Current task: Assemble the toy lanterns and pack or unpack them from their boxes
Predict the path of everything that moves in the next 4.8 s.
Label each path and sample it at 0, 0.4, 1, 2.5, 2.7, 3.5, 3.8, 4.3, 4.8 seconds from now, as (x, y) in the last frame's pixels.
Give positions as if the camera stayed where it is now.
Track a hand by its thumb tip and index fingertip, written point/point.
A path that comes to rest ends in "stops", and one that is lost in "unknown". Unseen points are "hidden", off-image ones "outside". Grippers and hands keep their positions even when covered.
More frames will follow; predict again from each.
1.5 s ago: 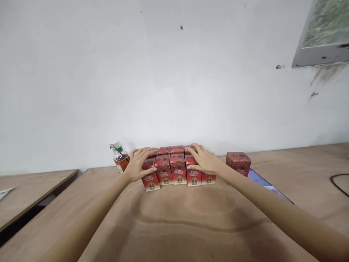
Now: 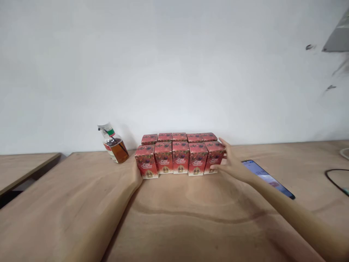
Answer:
red lantern box: (214, 157) (213, 157) hidden (261, 223) stops
red lantern box: (209, 138) (220, 148) stops
right hand: (212, 166)/(219, 140) (205, 165)/(204, 149) unknown

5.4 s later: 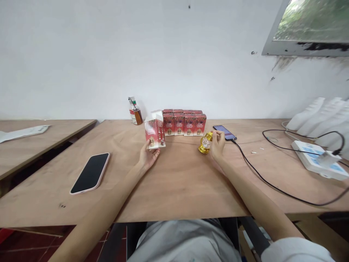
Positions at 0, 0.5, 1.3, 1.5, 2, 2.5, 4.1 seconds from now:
red lantern box: (155, 132) (158, 138) (165, 141) (166, 142) (163, 142) (165, 144) (164, 145)
left hand: (150, 140)/(154, 142) (162, 146)/(166, 145) (170, 155)/(170, 149) (170, 156)/(170, 149) (164, 146)/(170, 148) (166, 148)/(172, 150) (166, 151)/(170, 149)
right hand: (215, 132)/(214, 133) (181, 157)/(178, 150) (178, 161)/(181, 158) (183, 158)/(182, 158) (180, 163)/(175, 158) stops

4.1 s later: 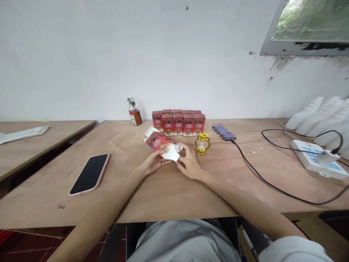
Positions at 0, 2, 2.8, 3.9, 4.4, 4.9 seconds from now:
red lantern box: (162, 145) (107, 132) stops
gold toy lantern: (202, 144) (202, 139) (177, 153) (175, 154) (173, 152) (163, 145)
left hand: (165, 151)/(169, 149) (127, 139)/(127, 138) (180, 161)/(173, 151) (173, 150)/(169, 152) (170, 148)/(166, 150) (158, 145)/(159, 147)
right hand: (178, 162)/(173, 157) (199, 146)/(198, 133) (189, 148)/(185, 144) (187, 145)/(188, 150) (187, 146)/(188, 150) (186, 148)/(184, 145)

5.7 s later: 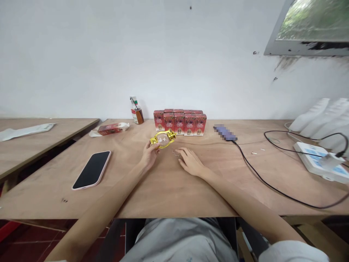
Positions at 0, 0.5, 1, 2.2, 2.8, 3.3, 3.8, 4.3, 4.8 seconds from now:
gold toy lantern: (163, 140) (164, 149) (165, 151) (170, 156) (167, 153) (167, 154) (168, 155) (168, 157) (169, 158)
small white battery cover: hidden (165, 149) (167, 150) (172, 157) (169, 153) (169, 153) (170, 155) (171, 158) (172, 160)
left hand: (160, 144)/(157, 141) (167, 153)/(163, 143) (168, 155)/(166, 147) (174, 161)/(173, 154) (167, 159)/(166, 151) (168, 158)/(166, 151) (170, 159)/(167, 153) (170, 160)/(169, 153) (169, 162)/(171, 154)
right hand: (181, 160)/(175, 152) (179, 159)/(175, 153) (178, 160)/(177, 155) (175, 162)/(172, 160) (186, 146)/(185, 147) (186, 145)/(183, 145) (174, 155)/(172, 154) (174, 155)/(172, 157) (173, 157)/(174, 158)

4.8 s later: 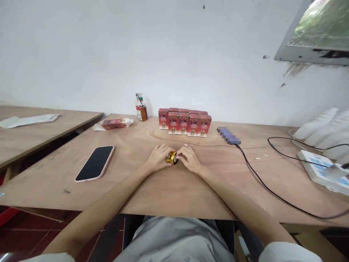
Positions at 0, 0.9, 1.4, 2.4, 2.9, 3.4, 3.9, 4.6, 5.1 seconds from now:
gold toy lantern: (171, 157) (173, 153) (170, 150) (174, 154) stops
small white battery cover: (176, 159) (178, 154) (195, 150) (187, 154) stops
left hand: (172, 161)/(173, 153) (174, 157)/(174, 149) (170, 156)/(172, 145) (174, 158)/(176, 147) stops
right hand: (176, 156)/(177, 158) (180, 150)/(179, 153) (198, 148)/(196, 149) (183, 150)/(184, 152) (186, 149)/(184, 150) (177, 157)/(176, 156) stops

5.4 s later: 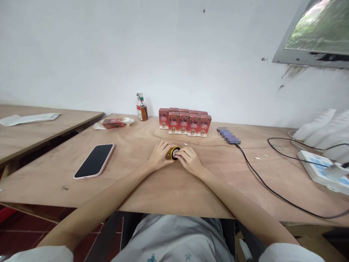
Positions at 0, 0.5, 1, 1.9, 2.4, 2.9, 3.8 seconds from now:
gold toy lantern: (173, 153) (172, 154) (172, 154) (171, 148) (171, 144) (166, 139) (178, 134)
left hand: (175, 158)/(177, 147) (176, 158)/(177, 148) (176, 158)/(177, 149) (173, 152)/(172, 142) (174, 152)/(182, 150) (169, 148)/(180, 144) (184, 147)/(191, 143)
right hand: (177, 156)/(175, 157) (177, 156)/(176, 158) (177, 156)/(176, 158) (184, 150)/(184, 149) (177, 154)/(176, 154) (199, 143)/(195, 145) (189, 145)/(189, 145)

